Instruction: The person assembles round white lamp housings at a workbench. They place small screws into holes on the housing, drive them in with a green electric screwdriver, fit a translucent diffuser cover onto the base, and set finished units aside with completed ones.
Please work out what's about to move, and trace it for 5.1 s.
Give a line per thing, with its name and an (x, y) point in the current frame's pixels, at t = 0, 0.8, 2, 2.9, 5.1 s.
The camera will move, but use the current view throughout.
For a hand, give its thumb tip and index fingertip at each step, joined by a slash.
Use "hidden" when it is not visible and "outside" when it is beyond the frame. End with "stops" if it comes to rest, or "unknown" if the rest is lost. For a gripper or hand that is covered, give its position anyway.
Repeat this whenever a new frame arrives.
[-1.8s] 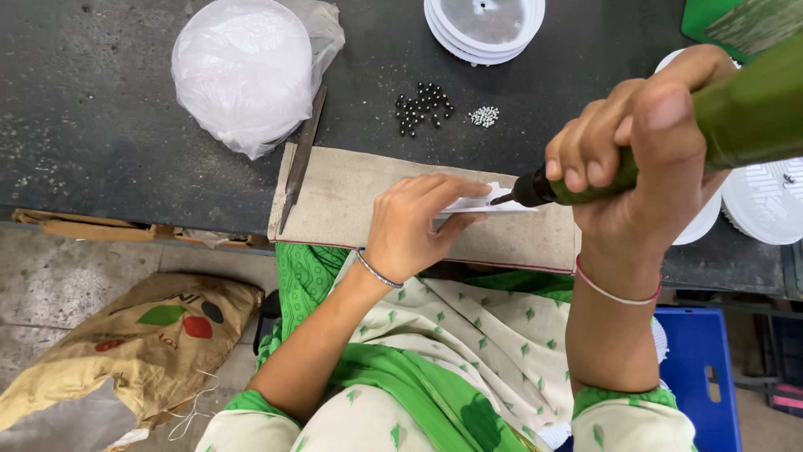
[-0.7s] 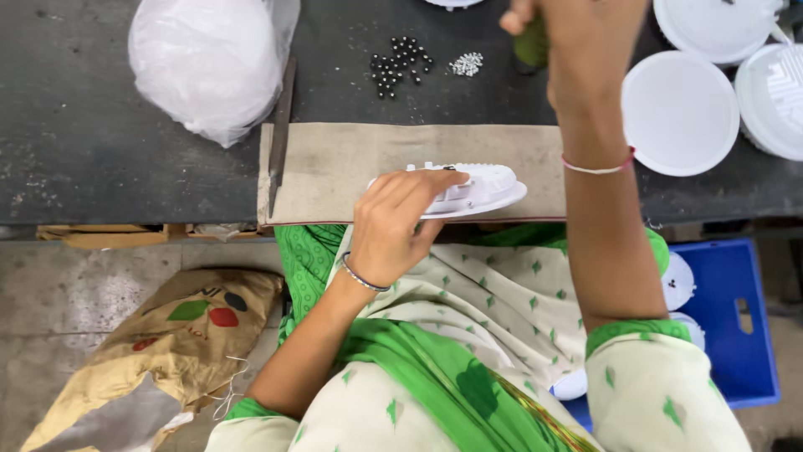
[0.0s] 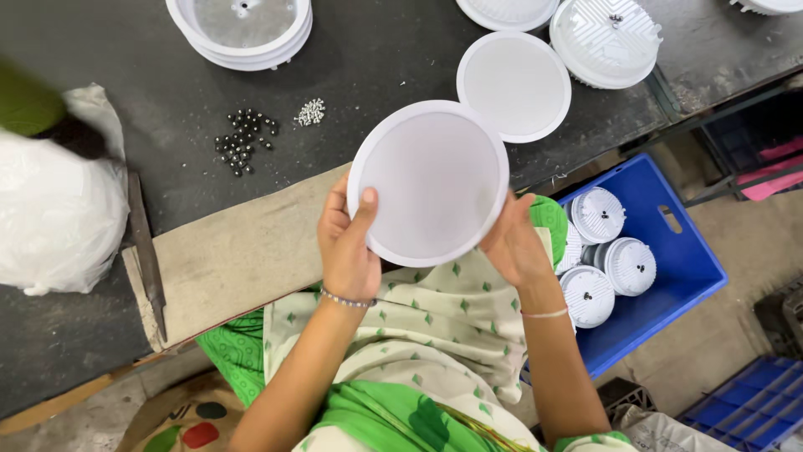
green electric screwdriver: (31, 110) (31, 110) (31, 110) (31, 110) (241, 93)
round white lamp housing: (428, 183) (544, 96) (521, 85) stops
round white lamp housing: (241, 15) (241, 15) (241, 15) (203, 13) (304, 214)
left hand: (369, 193)/(364, 170) (386, 248)/(382, 195) (316, 258)/(324, 237) (257, 222)/(204, 202) (244, 227)/(203, 202)
right hand: (533, 193)/(481, 169) (577, 110)/(573, 106) (556, 86)/(569, 83) (269, 63)/(261, 38) (168, 48)/(182, 78)

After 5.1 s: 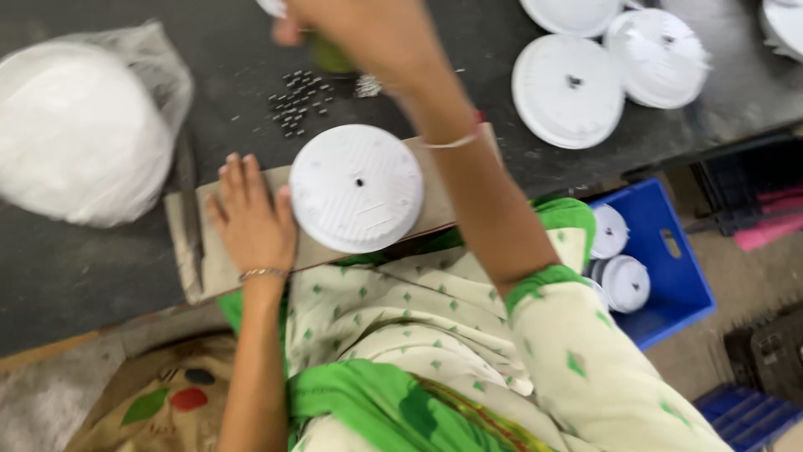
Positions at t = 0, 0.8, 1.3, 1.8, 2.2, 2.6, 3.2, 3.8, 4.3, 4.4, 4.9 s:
green electric screwdriver: (331, 50) (426, 53) (428, 57) (414, 48) (421, 47) (417, 31) (556, 26) (537, 54) (543, 57) (544, 60) (523, 62)
small black screws: hidden hidden hidden hidden hidden hidden hidden hidden hidden (319, 99) (356, 165)
left hand: (287, 190)/(248, 159) (386, 229)/(303, 163) (387, 231)/(306, 165) (388, 230)/(306, 163) (390, 230)/(306, 163) (385, 227)/(306, 165) (291, 92)/(295, 89) (297, 80)/(296, 78) (315, 88)/(314, 85) (321, 105)/(321, 101) (350, 171)/(350, 173)
right hand: outside/(292, 24) (362, 76)/(375, 92) (359, 81)/(371, 97) (349, 71)/(362, 86) (353, 79)/(365, 87) (355, 63)/(368, 76) (510, 16)/(522, 32) (486, 74)/(494, 91) (489, 84)/(497, 102) (489, 85)/(497, 103) (471, 88)/(481, 106)

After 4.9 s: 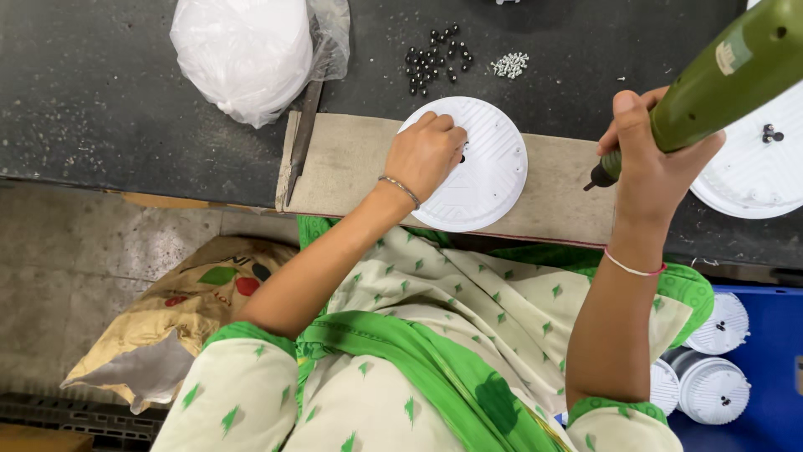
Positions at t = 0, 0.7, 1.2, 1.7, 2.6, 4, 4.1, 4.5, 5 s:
green electric screwdriver: (709, 88) (680, 82) (604, 46) (532, 46) (506, 40) (504, 30) (493, 24) (511, 23) (531, 36)
left hand: (454, 147)/(454, 148) (450, 152)/(465, 141) (437, 178)/(464, 147) (436, 177)/(466, 146) (437, 179)/(464, 144) (436, 176)/(444, 130) (437, 175)/(446, 130) (435, 176)/(449, 133) (432, 175)/(453, 139)
right hand: (626, 100)/(629, 124) (606, 96)/(613, 117) (552, 62)/(562, 79) (511, 53)/(520, 74) (506, 58)/(514, 74) (504, 45)/(511, 68) stops

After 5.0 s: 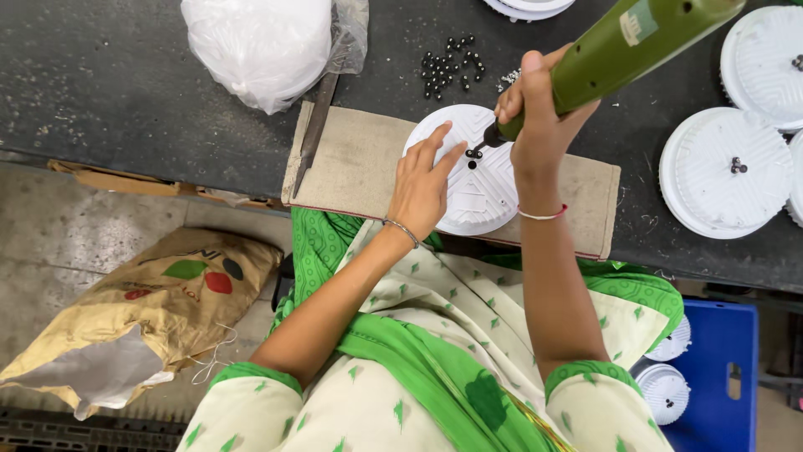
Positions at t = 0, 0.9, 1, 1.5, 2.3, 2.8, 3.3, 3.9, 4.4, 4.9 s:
green electric screwdriver: (609, 53) (596, 48) (596, 43) (589, 34) (474, 13) stops
round white lamp housing: (469, 169) (469, 169) (469, 169) (469, 169) (471, 175) (527, 161) (484, 169) (494, 159) stops
translucent round diffuser cover: hidden hidden hidden hidden hidden hidden hidden (278, 8) (388, 172) (427, 196)
left hand: (438, 178)/(463, 145) (439, 181)/(462, 149) (439, 182)/(461, 149) (438, 172)/(447, 130) (446, 214)/(448, 200) (462, 212)/(478, 204) (393, 169)/(416, 152) (328, 51)/(324, 36) (344, 214)/(346, 219) (402, 251)/(408, 254)
right hand: (532, 58)/(536, 78) (533, 77)/(556, 64) (533, 69)/(551, 61) (519, 57)/(524, 76) (575, 151)/(551, 149) (607, 162)/(573, 144) (563, 169)/(568, 155) (583, 169)/(581, 167) (529, 184)/(517, 178) (502, 216)/(491, 204)

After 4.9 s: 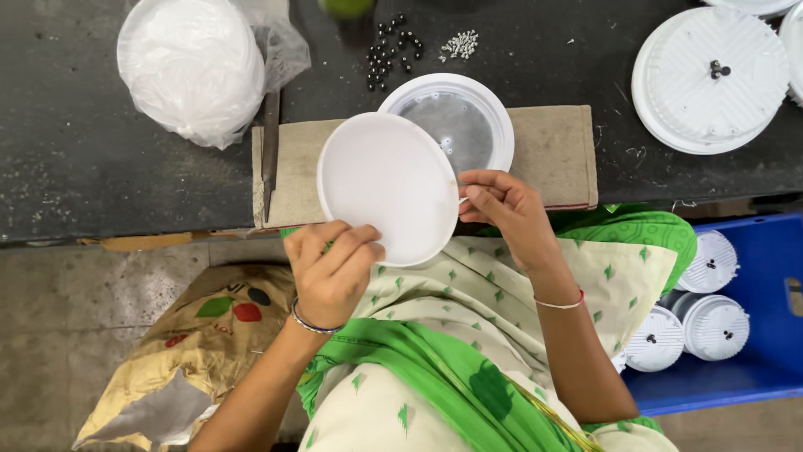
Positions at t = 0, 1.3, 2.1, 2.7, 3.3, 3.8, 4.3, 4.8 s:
translucent round diffuser cover: (388, 190) (473, 223) (480, 225) (476, 227) (461, 207) (477, 205) (488, 199) (546, 123)
left hand: (372, 250)/(375, 252) (449, 250)/(426, 174) (444, 236)/(421, 164) (447, 236)/(437, 162) (421, 215)/(406, 148) (420, 194)/(420, 147) (406, 163)/(437, 136) (408, 160)/(448, 155)
right hand: (472, 190)/(460, 180) (514, 183)/(517, 172) (546, 158)/(551, 158) (498, 160)/(496, 149) (584, 164)/(568, 138) (615, 152)/(599, 159) (631, 180)/(628, 178) (583, 168)/(589, 172)

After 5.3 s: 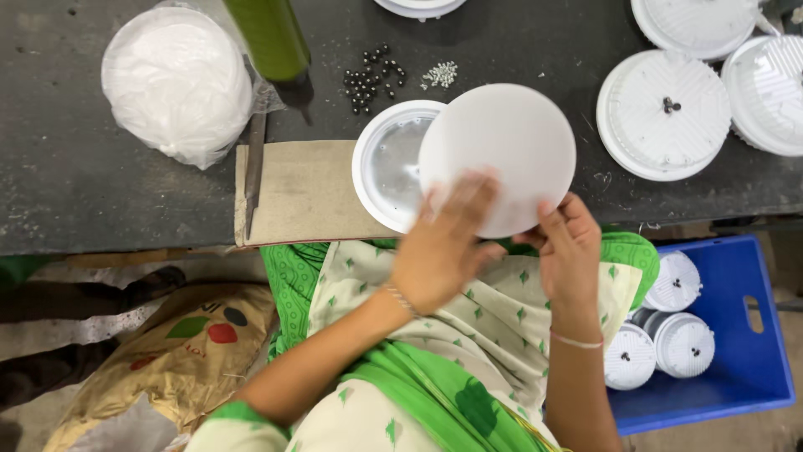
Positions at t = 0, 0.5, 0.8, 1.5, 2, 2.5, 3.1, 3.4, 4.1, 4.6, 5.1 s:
translucent round diffuser cover: (498, 161) (555, 165) (576, 146) (453, 204) (427, 205) (428, 171) stops
left hand: (496, 248)/(488, 179) (473, 106)/(454, 54) (441, 158)/(461, 127) (373, 203)/(381, 180) (357, 214)/(351, 185) (377, 188)/(366, 160) (383, 191)/(367, 160) (381, 192)/(367, 156) (377, 180)/(359, 154) (381, 185)/(359, 154) (372, 175)/(362, 157)
right hand: (548, 203)/(539, 197) (597, 219)/(592, 211) (618, 205)/(611, 198) (518, 220)/(516, 207) (494, 217)/(499, 197) (490, 166)/(493, 152) (482, 163)/(482, 148) (479, 169)/(477, 154) (479, 198)/(485, 168) (471, 203)/(487, 165) (480, 169)/(487, 139)

